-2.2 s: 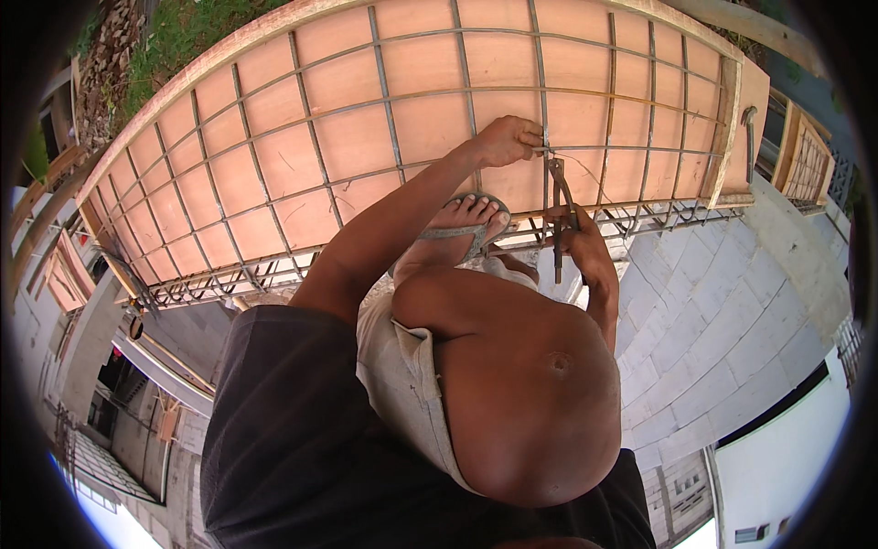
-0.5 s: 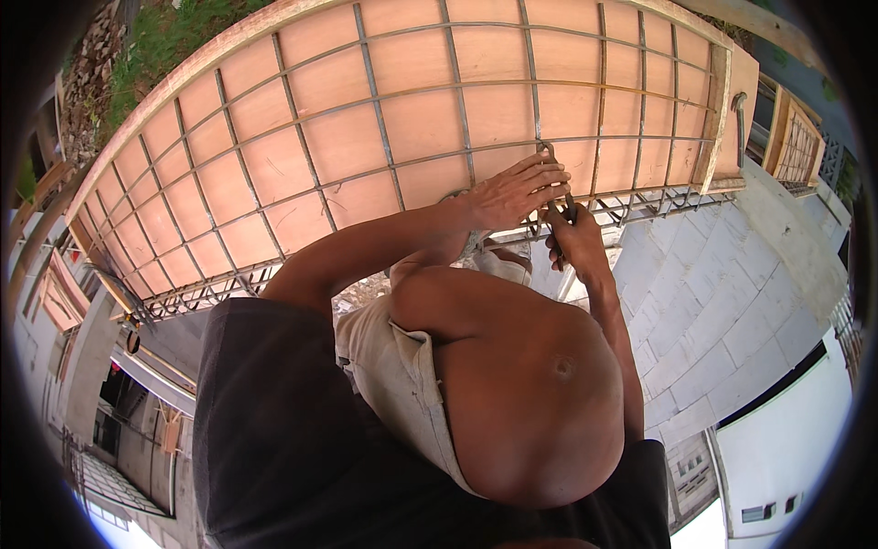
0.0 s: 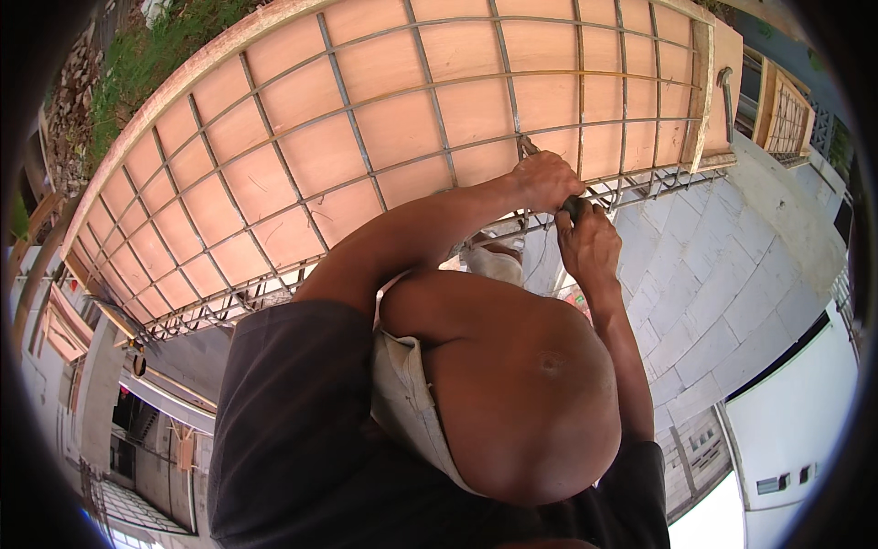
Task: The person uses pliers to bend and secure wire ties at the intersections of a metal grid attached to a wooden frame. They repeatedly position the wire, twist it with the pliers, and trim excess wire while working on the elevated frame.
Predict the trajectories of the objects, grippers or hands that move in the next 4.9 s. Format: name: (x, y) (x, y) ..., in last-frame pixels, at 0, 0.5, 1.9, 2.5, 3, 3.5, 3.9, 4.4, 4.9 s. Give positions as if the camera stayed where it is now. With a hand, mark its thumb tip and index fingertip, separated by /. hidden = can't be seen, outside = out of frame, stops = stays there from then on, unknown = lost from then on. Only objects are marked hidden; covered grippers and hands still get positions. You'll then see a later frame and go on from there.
long metal pliers: (551, 178) (535, 212) (537, 175) stops
thin tie wire: (545, 242) hidden (555, 247) (602, 146) (578, 126) (580, 125) (578, 124) (581, 137) (582, 126)
left hand: (559, 204)/(566, 193) (532, 225)/(537, 217) (555, 212)/(545, 207) (566, 113)/(558, 99) (553, 112)/(556, 105) (566, 119)/(562, 117) (576, 120)/(570, 120) (574, 135)/(579, 128) (576, 130)/(577, 123)
right hand: (561, 212)/(577, 212) (539, 241)/(550, 237) (558, 219)/(551, 200) (623, 182)/(617, 173) (597, 147)/(587, 141) (597, 134)/(584, 131) (591, 134)/(578, 126) (584, 154)/(573, 140) (590, 132)/(588, 130)

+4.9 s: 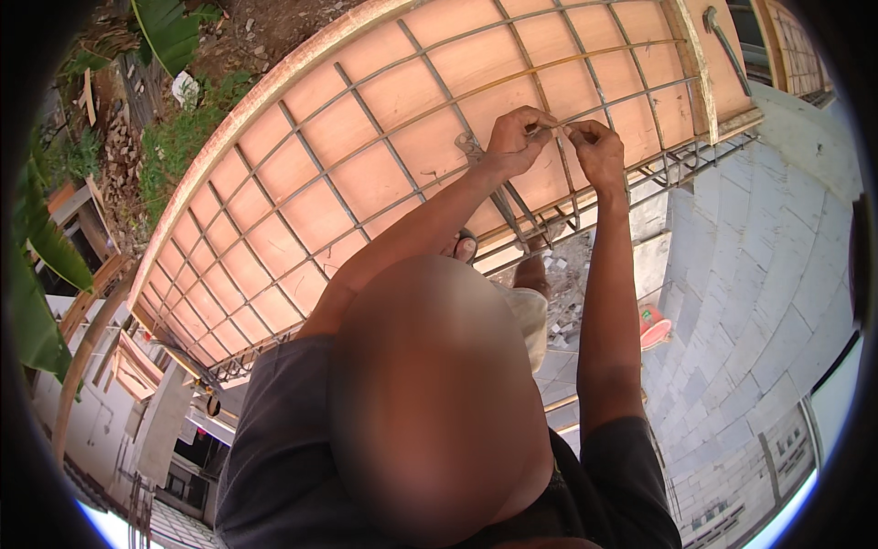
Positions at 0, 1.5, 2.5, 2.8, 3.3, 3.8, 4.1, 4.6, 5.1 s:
long metal pliers: (502, 194) (564, 209) (572, 174) (576, 160) (582, 156) (582, 173) (552, 174) (581, 169) (586, 159)
thin tie wire: (560, 126) (601, 131) (563, 123) (554, 136) (549, 170) (586, 134) (578, 152) (556, 137) (544, 169)
left hand: (552, 132)/(553, 125) (549, 139)/(557, 112) (550, 140)/(556, 116) (549, 139)/(556, 113) (547, 142)/(557, 117) (551, 142)/(558, 116) (545, 134)/(556, 114) (547, 131)/(559, 116) (538, 133)/(543, 101)
right hand: (570, 130)/(571, 129) (562, 240)/(568, 230) (561, 186)/(576, 190) (581, 180)/(600, 176) (601, 181)/(614, 161) (583, 175)/(587, 181) (522, 190)/(539, 202) (590, 176)/(590, 193) (601, 191)/(616, 162)

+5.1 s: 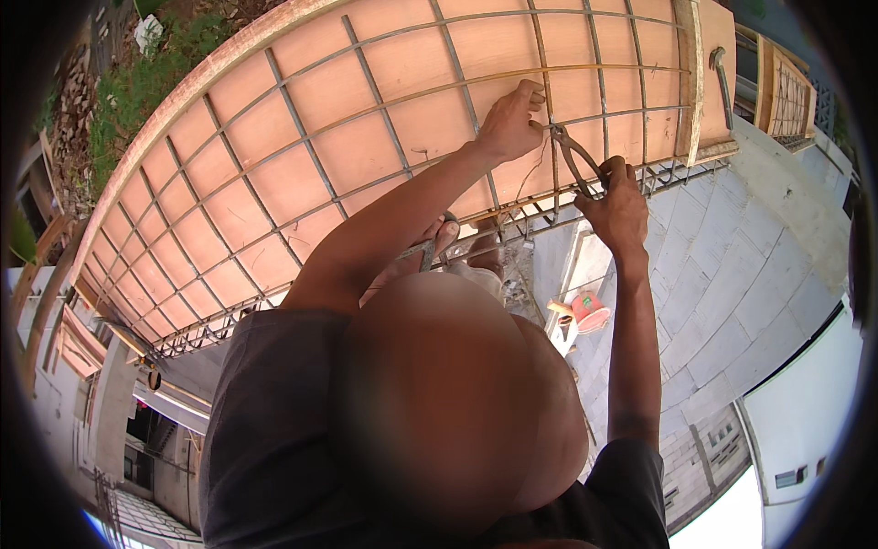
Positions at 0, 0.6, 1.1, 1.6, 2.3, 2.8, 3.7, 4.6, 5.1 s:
long metal pliers: (580, 163) (580, 170) (569, 190) (513, 208) (513, 200) stops
thin tie wire: (535, 165) hidden hidden (578, 123) (551, 173) (567, 197) (597, 117) (604, 123) (603, 110)
left hand: (534, 128)/(545, 97) (577, 183)/(587, 172) (555, 201)/(566, 194) (551, 139)/(557, 141) (542, 173)/(529, 160) (565, 192)/(548, 183) (581, 103)/(573, 93) (597, 119)/(611, 117) (601, 112)/(606, 104)
right hand: (588, 196)/(607, 171) (581, 195)/(596, 191) (560, 221)/(574, 234) (514, 235)/(524, 203) (552, 216)/(577, 184) (578, 211)/(574, 202) (616, 126)/(614, 125) (608, 140)/(596, 126) (610, 117)/(612, 114)

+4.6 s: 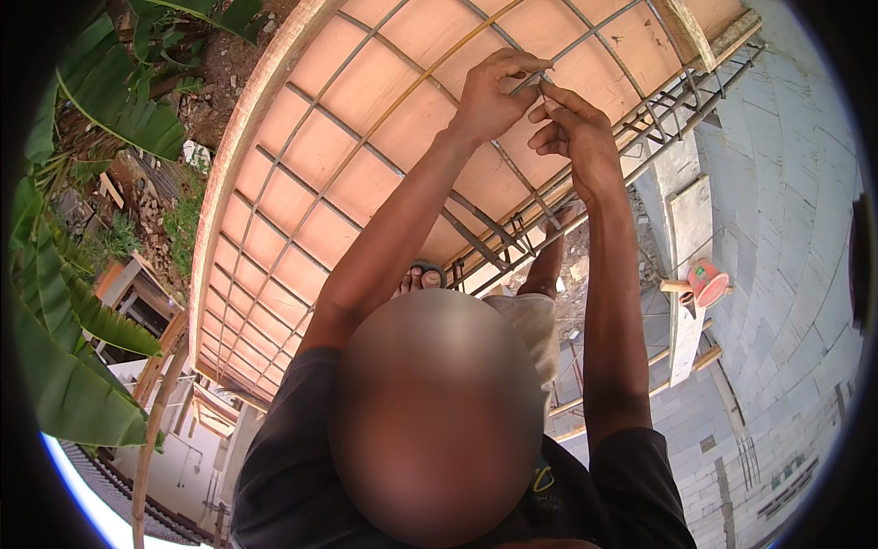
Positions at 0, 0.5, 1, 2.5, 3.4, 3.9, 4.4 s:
long metal pliers: (475, 224) (475, 224) (475, 224) (472, 222) (588, 153) (617, 113) (577, 122)
thin tie wire: (543, 81) (542, 66) (555, 64) (592, 68) (586, 70) (586, 65) (550, 67)
left hand: (535, 82)/(549, 68) (536, 70)/(540, 56) (552, 61)/(548, 50) (530, 87)/(538, 55) (537, 90)/(532, 40) (543, 88)/(540, 39) (548, 89)/(546, 41)
right hand: (551, 102)/(540, 91) (556, 68)/(562, 62) (552, 76)/(559, 83) (476, 244)/(485, 215) (605, 196)/(607, 177) (631, 132)/(628, 124) (564, 157)/(590, 158)

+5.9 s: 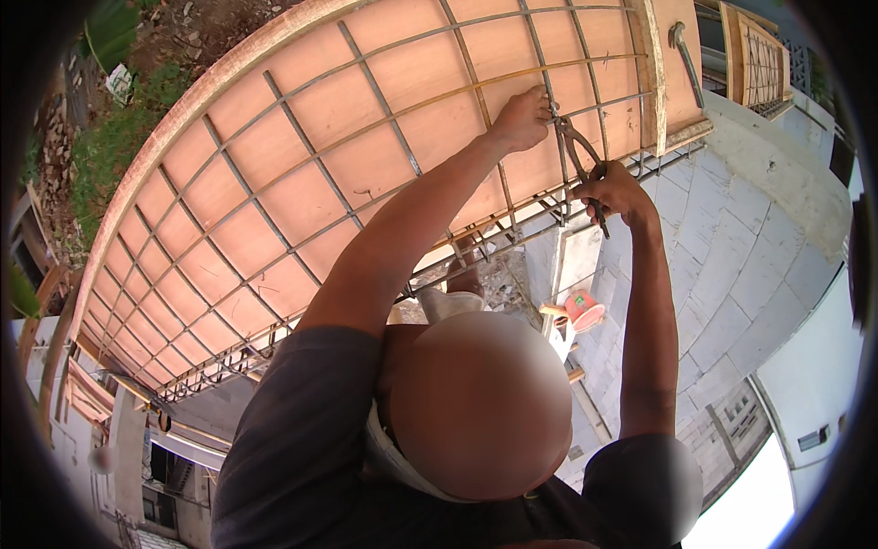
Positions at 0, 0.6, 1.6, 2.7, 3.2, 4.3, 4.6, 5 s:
long metal pliers: (584, 165) (590, 148) (567, 232) (589, 277) (665, 186) (690, 153) (670, 140) (681, 142)
thin tie wire: (558, 117) (558, 121) (569, 176) hidden hidden hidden hidden hidden
left hand: (539, 127)/(552, 89) (538, 129)/(549, 90) (543, 184)/(566, 158) (649, 213)/(631, 205) (462, 361)/(439, 335) (623, 115)/(612, 110) (578, 82)/(570, 92) (586, 94)/(574, 92)
right hand: (574, 189)/(589, 192) (605, 176)/(607, 161) (559, 243)/(533, 256) (572, 283)/(560, 261) (646, 198)/(662, 180) (665, 179)/(658, 178) (670, 160)/(681, 167) (668, 165)/(667, 167)

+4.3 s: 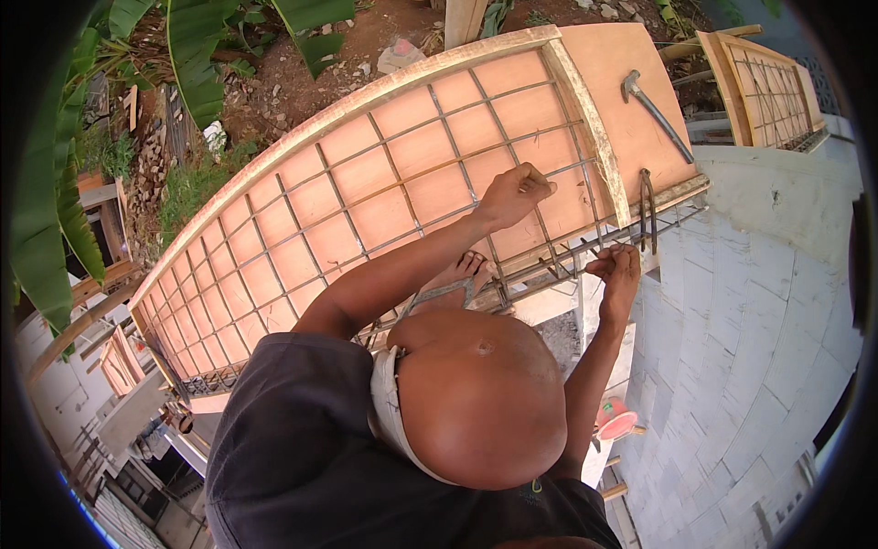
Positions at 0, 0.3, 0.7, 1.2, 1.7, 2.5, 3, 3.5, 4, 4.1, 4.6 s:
long metal pliers: (648, 210) (648, 207) (656, 204) (542, 179) (514, 190) (631, 190) (626, 183) stops
thin tie wire: hidden hidden hidden hidden hidden hidden (554, 194) (534, 189) (535, 184) stops
left hand: (546, 185)/(541, 184) (522, 165)/(521, 176) (523, 175)/(520, 176) (426, 194)/(424, 173) (427, 158)/(424, 145) (536, 185)/(535, 177) (520, 180)/(528, 177) (521, 181)/(518, 182) (532, 180)/(531, 179) (534, 180)/(532, 179) (533, 190)/(535, 184)
right hand: (620, 247)/(611, 248) (649, 229)/(671, 236) (644, 235)/(649, 239) (556, 213)/(554, 182) (539, 224)/(541, 199) (634, 208)/(643, 214) (567, 197)/(568, 199) (541, 191)/(537, 196) (544, 189)/(538, 195) (541, 189)/(534, 190) (548, 183)/(552, 186)

